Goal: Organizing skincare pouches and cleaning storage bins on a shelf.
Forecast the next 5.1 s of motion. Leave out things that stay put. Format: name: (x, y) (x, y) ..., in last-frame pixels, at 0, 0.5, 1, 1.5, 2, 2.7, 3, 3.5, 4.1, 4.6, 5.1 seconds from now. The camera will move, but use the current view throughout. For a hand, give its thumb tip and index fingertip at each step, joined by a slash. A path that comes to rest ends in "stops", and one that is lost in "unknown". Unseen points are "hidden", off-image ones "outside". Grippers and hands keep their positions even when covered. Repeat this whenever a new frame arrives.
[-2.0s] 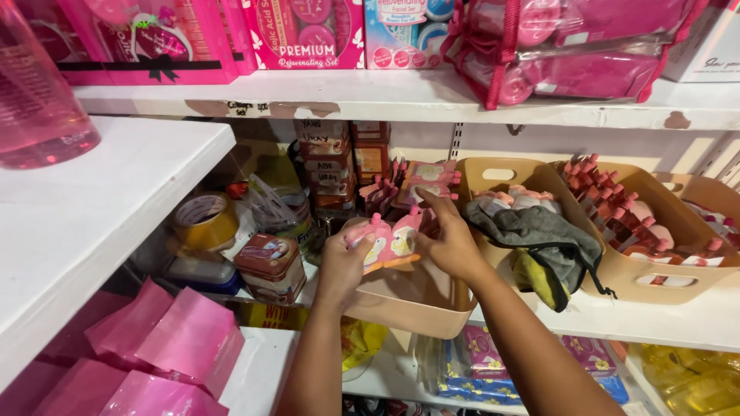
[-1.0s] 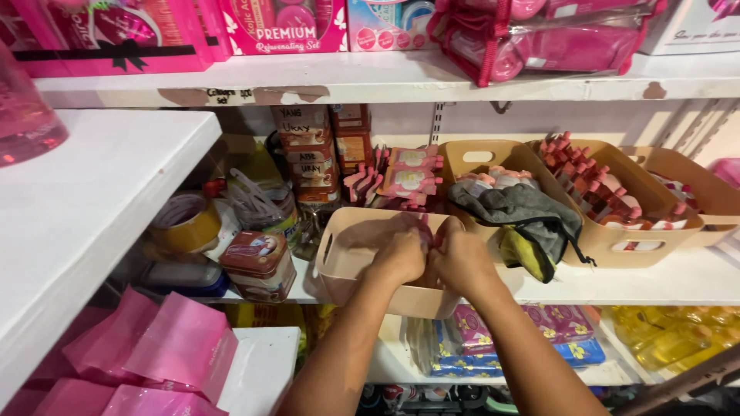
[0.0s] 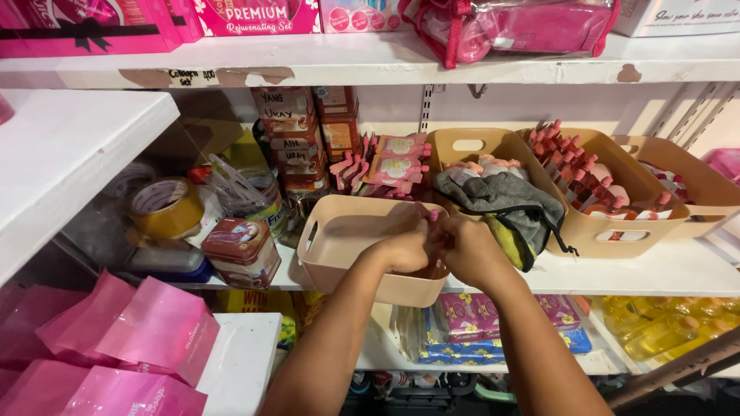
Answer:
pair of pink spout pouches: (436, 243) (437, 248) (441, 267) (444, 268) (444, 269) (456, 259) stops
pair of pink spout pouches: (398, 159) (398, 159) (398, 159) (398, 159) (398, 159) (398, 159) (398, 159) (398, 159) (412, 159) (414, 174) (386, 190)
left hand: (429, 263)/(420, 219) (440, 254)/(428, 226) (446, 265)/(441, 233) (448, 276)/(452, 251) (440, 248)/(443, 228) (413, 218)/(403, 164) (416, 217)/(395, 168) (402, 210)/(405, 179) (405, 198)/(383, 159) (380, 169)/(398, 164) (373, 195)/(390, 191)
right hand: (443, 248)/(438, 236) (435, 245)/(440, 235) (443, 246)/(445, 234) (444, 250)/(447, 237) (444, 246)/(445, 231) (425, 223)/(430, 168) (430, 211)/(427, 163) (414, 200)/(411, 180) (425, 185)/(427, 158) (447, 199)/(442, 170) (499, 230)/(513, 173)

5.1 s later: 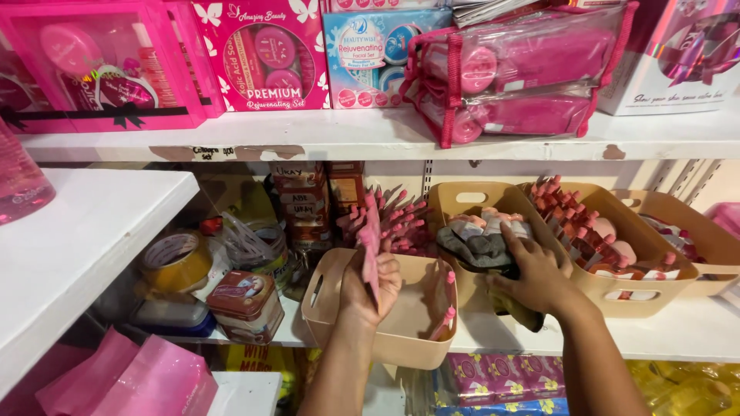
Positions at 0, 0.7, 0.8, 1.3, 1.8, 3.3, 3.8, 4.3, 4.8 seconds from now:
gray and yellow cleaning cloth: (491, 254) (467, 307) (453, 311) (455, 292) (425, 296) (452, 294) (394, 301) (382, 324) (384, 325)
pair of pink spout pouches: (371, 245) (424, 252) (432, 251) (426, 250) (414, 245) (359, 266) (371, 256) (392, 259) (402, 268)
left hand: (365, 244)/(381, 241) (426, 228)/(470, 225) (449, 230)/(479, 217) (417, 243)/(460, 248) (388, 259)/(428, 254) (355, 259)/(374, 244) (351, 258)/(402, 246) (356, 254)/(387, 257) (365, 266)/(390, 270)
right hand: (491, 281)/(502, 225) (453, 296)/(512, 231) (444, 305)/(475, 256) (406, 330)/(420, 275) (385, 325)/(389, 283) (460, 278)/(498, 246) (382, 286)/(392, 242) (378, 337)/(363, 290) (381, 351)/(365, 303)

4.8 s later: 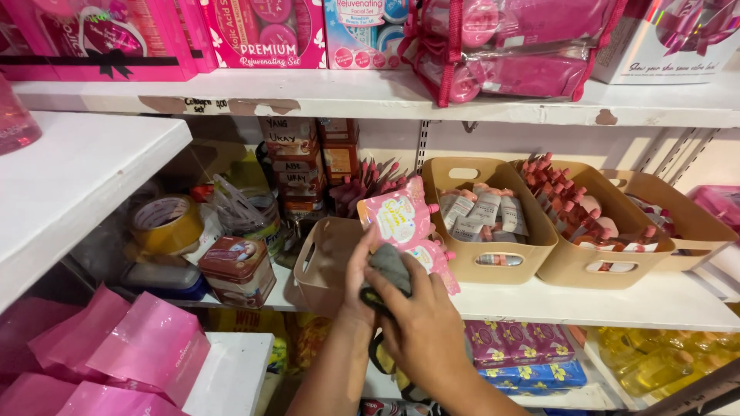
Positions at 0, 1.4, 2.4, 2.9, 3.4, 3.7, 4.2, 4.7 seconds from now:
gray and yellow cleaning cloth: (391, 289) (411, 285) (456, 286) (488, 221) (502, 238) stops
pair of pink spout pouches: (408, 233) (416, 228) (380, 235) (391, 238) (399, 237) (402, 247) (405, 268) (430, 271)
left hand: (367, 237)/(393, 240) (384, 240)/(411, 236) (376, 236)/(386, 226) (378, 234)/(386, 221) (385, 229)/(383, 215) (390, 230)/(399, 219) (416, 246)/(411, 256) (431, 277)/(425, 248)
right hand: (384, 317)/(368, 270) (417, 292)/(420, 230) (465, 270)/(463, 214) (472, 216)/(492, 171) (437, 221)/(439, 197) (422, 225)/(415, 198) (414, 247)/(408, 232) (425, 243)/(418, 231)

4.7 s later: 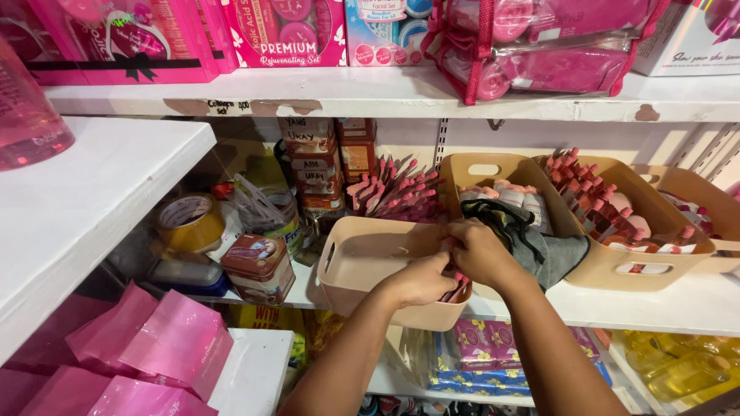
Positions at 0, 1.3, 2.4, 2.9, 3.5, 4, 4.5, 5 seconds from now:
gray and yellow cleaning cloth: (532, 245) (532, 245) (532, 245) (532, 245) (518, 245) (522, 234) (488, 253) (518, 247)
pair of pink spout pouches: hidden hidden (411, 193) (433, 193) (424, 237) (437, 245) (488, 212) (483, 280)
left hand: (455, 282)/(448, 250) (418, 233)/(406, 203) (411, 221)/(403, 192) (417, 211)/(411, 203) (396, 220)/(436, 210) (388, 229)/(439, 212) (432, 231)/(470, 220) (453, 226)/(510, 219)
right hand: (450, 246)/(442, 233) (425, 228)/(411, 203) (407, 203)/(389, 188) (453, 198)/(440, 184) (498, 210)/(511, 183) (521, 218)/(526, 186) (468, 280)/(457, 217) (513, 263)/(515, 199)

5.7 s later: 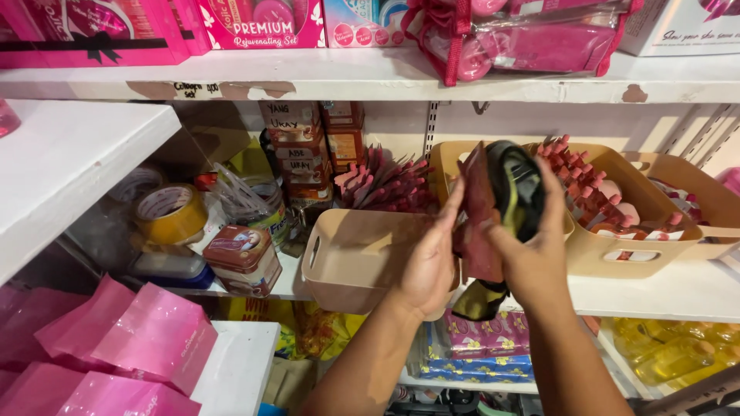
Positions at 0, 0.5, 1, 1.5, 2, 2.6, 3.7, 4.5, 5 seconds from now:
gray and yellow cleaning cloth: (509, 217) (504, 278) (447, 231) (425, 230) (498, 194) (536, 220) stops
pair of pink spout pouches: (476, 217) (452, 221) (396, 221) (387, 206) (391, 227) (398, 234) (431, 255) (438, 261) (438, 261)
left hand: (448, 209)/(464, 178) (411, 215)/(443, 205) (375, 203)/(419, 201) (364, 189)/(407, 186) (358, 183)/(403, 184) (386, 186)/(402, 189) (422, 209)/(446, 222) (441, 266)/(435, 260) (452, 268)/(435, 254)
right hand: (488, 226)/(534, 159) (487, 227)/(502, 186) (421, 258)/(419, 209) (413, 264)/(396, 211) (492, 201)/(495, 153) (413, 239)/(408, 205) (437, 235)/(429, 213) (445, 234)/(438, 226) (441, 233)/(436, 222)

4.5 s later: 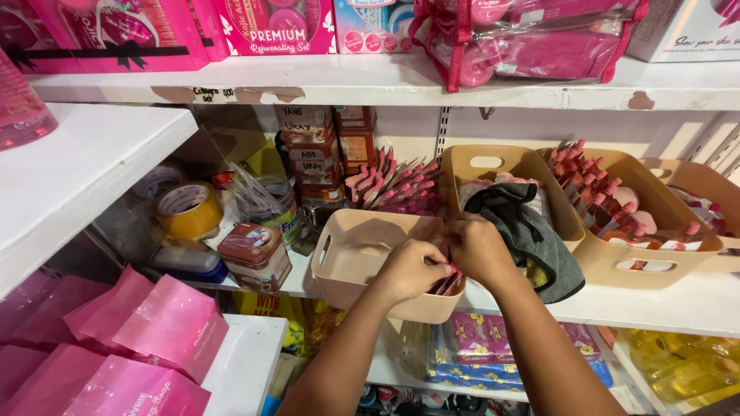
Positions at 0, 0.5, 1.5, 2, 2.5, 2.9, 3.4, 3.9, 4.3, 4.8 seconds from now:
gray and yellow cleaning cloth: (526, 238) (526, 238) (526, 238) (526, 238) (526, 238) (526, 238) (548, 227) (547, 211) (472, 253) (482, 266)
pair of pink spout pouches: (446, 266) (447, 266) (464, 275) (464, 275) (464, 275) (464, 275) (464, 275) hidden hidden hidden
pair of pink spout pouches: hidden hidden hidden hidden (421, 178) (437, 196) (423, 219) (429, 238) (483, 210) (489, 212)
left hand: (448, 271)/(443, 265) (460, 273)/(443, 259) (417, 218)/(407, 199) (419, 209)/(411, 195) (418, 172)/(429, 165) (379, 171)/(403, 161) (378, 189)/(441, 175) (386, 200)/(460, 194) (410, 227)/(450, 206) (424, 222)/(471, 215)
right hand: (453, 239)/(447, 230) (449, 237)/(445, 226) (440, 230)/(421, 196) (438, 222)/(421, 197) (445, 196)/(443, 168) (471, 187)/(462, 177) (504, 181)/(525, 159) (551, 199)/(561, 166) (446, 268)/(447, 210) (454, 261)/(484, 209)

